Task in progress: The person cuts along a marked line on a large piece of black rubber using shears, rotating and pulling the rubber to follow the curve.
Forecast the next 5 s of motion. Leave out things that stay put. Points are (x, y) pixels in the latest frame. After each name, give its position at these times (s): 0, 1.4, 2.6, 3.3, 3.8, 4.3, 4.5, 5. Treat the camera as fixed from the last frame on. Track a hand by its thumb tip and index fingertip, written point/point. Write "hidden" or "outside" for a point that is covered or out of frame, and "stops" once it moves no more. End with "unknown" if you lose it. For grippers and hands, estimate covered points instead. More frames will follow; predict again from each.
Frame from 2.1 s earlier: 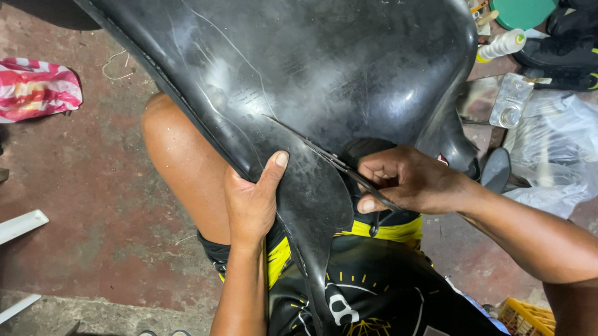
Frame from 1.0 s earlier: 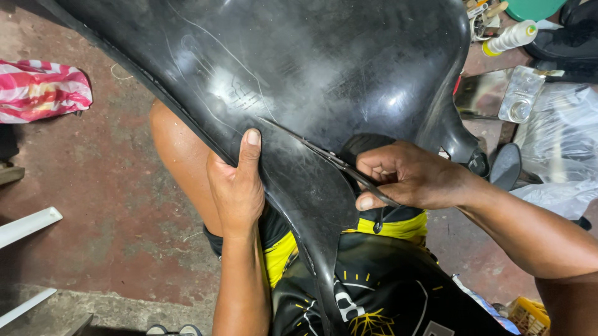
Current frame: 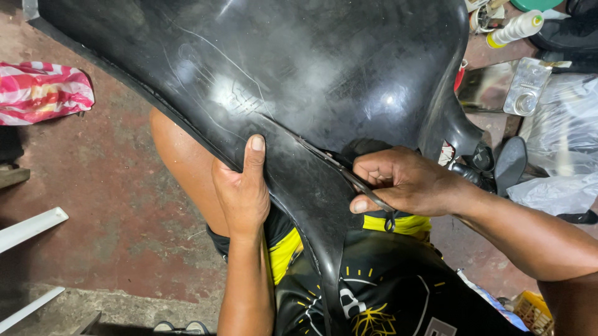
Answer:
large black rubber sheet: (299, 79) (293, 81) (289, 81) (284, 74) (288, 75) stops
metal shears: (331, 160) (324, 160) (315, 160) (312, 163) (313, 159) (317, 160) (318, 161) (310, 157)
left hand: (256, 138)/(256, 125) (250, 136)/(197, 115) (248, 138)/(197, 118) (207, 129)/(179, 106) (206, 137)/(184, 110) (207, 135)/(182, 108) (209, 135)/(184, 108) (218, 134)/(190, 114)
right hand: (351, 209)/(382, 193) (343, 209)/(369, 196) (334, 206)/(360, 194) (332, 209)/(340, 207) (335, 209)/(360, 199) (336, 206)/(355, 199) (335, 205)/(354, 203) (327, 203)/(357, 194)

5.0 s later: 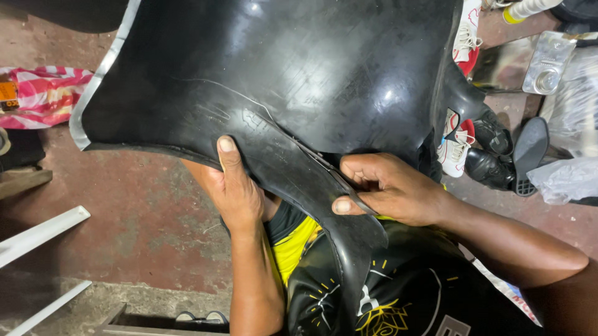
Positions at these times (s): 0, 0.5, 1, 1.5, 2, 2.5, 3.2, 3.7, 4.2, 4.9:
large black rubber sheet: (294, 79) (296, 80) (297, 81) (300, 84) (297, 80) (307, 81) (297, 83) (300, 84) (286, 80) (267, 70)
metal shears: (317, 160) (320, 158) (319, 157) (322, 159) (316, 154) (316, 148) (312, 158) (316, 158) (308, 158) (286, 150)
left hand: (225, 142)/(197, 121) (227, 140)/(202, 120) (229, 144)/(205, 120) (232, 141)/(209, 120) (226, 148)/(214, 122) (219, 133)/(221, 115) (230, 149)/(204, 125) (234, 155)/(212, 131) (224, 163)/(225, 141) (208, 175)/(208, 156)
right hand: (335, 206)/(366, 195) (337, 205)/(367, 197) (334, 201)/(357, 198) (337, 202)/(357, 200) (353, 190)/(320, 187) (366, 158)/(323, 174) (338, 203)/(332, 195) (340, 201)/(338, 198) (331, 197)/(346, 193) (319, 174)/(328, 183)

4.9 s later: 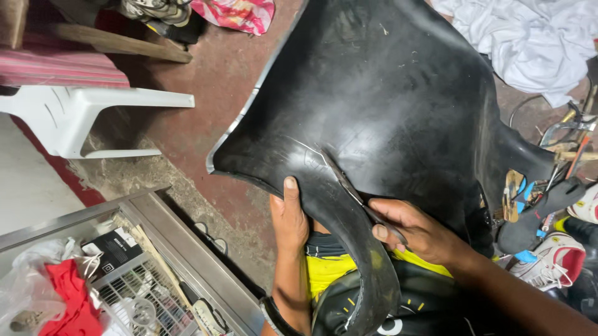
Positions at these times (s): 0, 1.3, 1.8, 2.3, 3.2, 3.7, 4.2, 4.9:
large black rubber sheet: (374, 126) (388, 116) (411, 117) (449, 128) (421, 162) (430, 156) (450, 170) (482, 140)
metal shears: (355, 195) (355, 197) (356, 201) (379, 210) (359, 187) (366, 189) (376, 201) (389, 203)
left hand: (289, 180)/(293, 162) (289, 169)/(302, 158) (289, 163)/(304, 148) (310, 154)/(322, 135) (307, 113)/(309, 95) (312, 122)/(305, 102) (314, 142)/(304, 132) (359, 175)/(335, 122)
right hand: (371, 229)/(372, 237) (372, 239)/(353, 216) (371, 239)/(357, 211) (373, 237)/(371, 212) (377, 216)/(381, 198) (381, 215)/(385, 197) (386, 211)/(389, 193) (381, 247)/(373, 219)

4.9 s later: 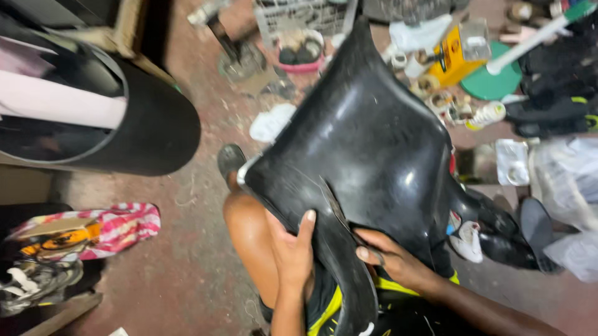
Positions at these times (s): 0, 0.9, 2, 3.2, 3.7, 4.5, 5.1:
large black rubber sheet: (360, 154) (350, 158) (347, 160) (340, 156) (336, 156) (342, 158) (343, 161)
left hand: (311, 214)/(276, 192) (319, 211)/(296, 195) (321, 209)/(299, 195) (298, 199)/(293, 186) (297, 200)/(276, 180) (319, 212)/(312, 203) (320, 214)/(314, 207)
right hand: (359, 255)/(343, 244) (359, 253)/(368, 257) (358, 250)/(366, 254) (374, 239)/(350, 232) (364, 264)/(356, 248) (366, 247)/(368, 253) (359, 252)/(372, 259)

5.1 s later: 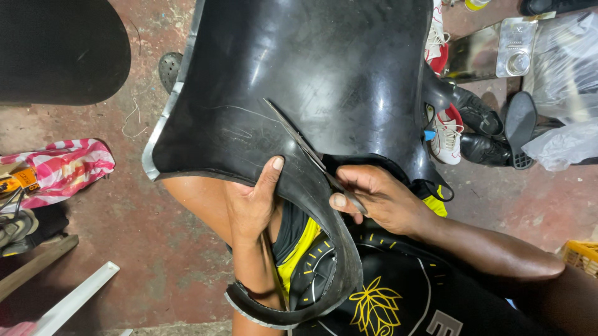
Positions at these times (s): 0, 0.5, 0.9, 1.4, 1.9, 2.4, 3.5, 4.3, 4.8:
left hand: (279, 159)/(271, 150) (282, 160)/(274, 149) (281, 159)/(273, 147) (281, 159)/(275, 150) (283, 160)/(278, 149) (243, 146)/(245, 127) (244, 138)/(244, 125) (244, 142)/(248, 128) (242, 142)/(244, 127)
right hand: (329, 201)/(344, 206) (327, 189)/(326, 194) (325, 188)/(321, 193) (326, 190)/(327, 197) (322, 184)/(313, 185) (317, 187)/(335, 194) (317, 187)/(338, 193) (315, 184)/(331, 182) (319, 187)/(317, 185)

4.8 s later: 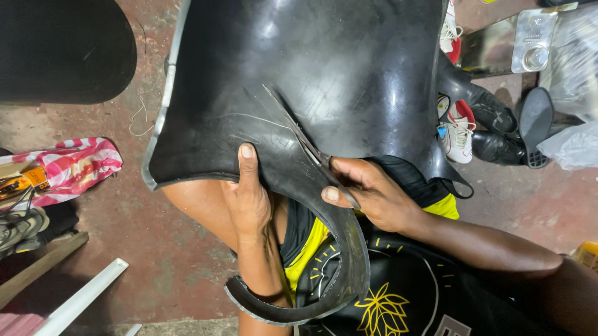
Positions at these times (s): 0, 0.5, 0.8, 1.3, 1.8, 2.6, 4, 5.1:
large black rubber sheet: (301, 86) (300, 85) (294, 84) (297, 85) (303, 82) (308, 76) (308, 75) (295, 77)
metal shears: (317, 159) (317, 159) (317, 161) (339, 179) (324, 165) (315, 163) (309, 160) (301, 158)
left hand: (246, 148)/(248, 132) (244, 149)/(244, 132) (239, 148)/(240, 129) (237, 144)/(238, 127) (240, 149)/(247, 133) (239, 144)/(233, 125) (235, 140)/(234, 122) (234, 142)/(232, 122)
right hand: (324, 193)/(322, 190) (322, 197)/(343, 199) (324, 195)/(344, 196) (378, 189)/(359, 219) (345, 181)/(349, 174) (331, 174)/(333, 195) (321, 197)/(346, 200) (316, 193)/(337, 196)

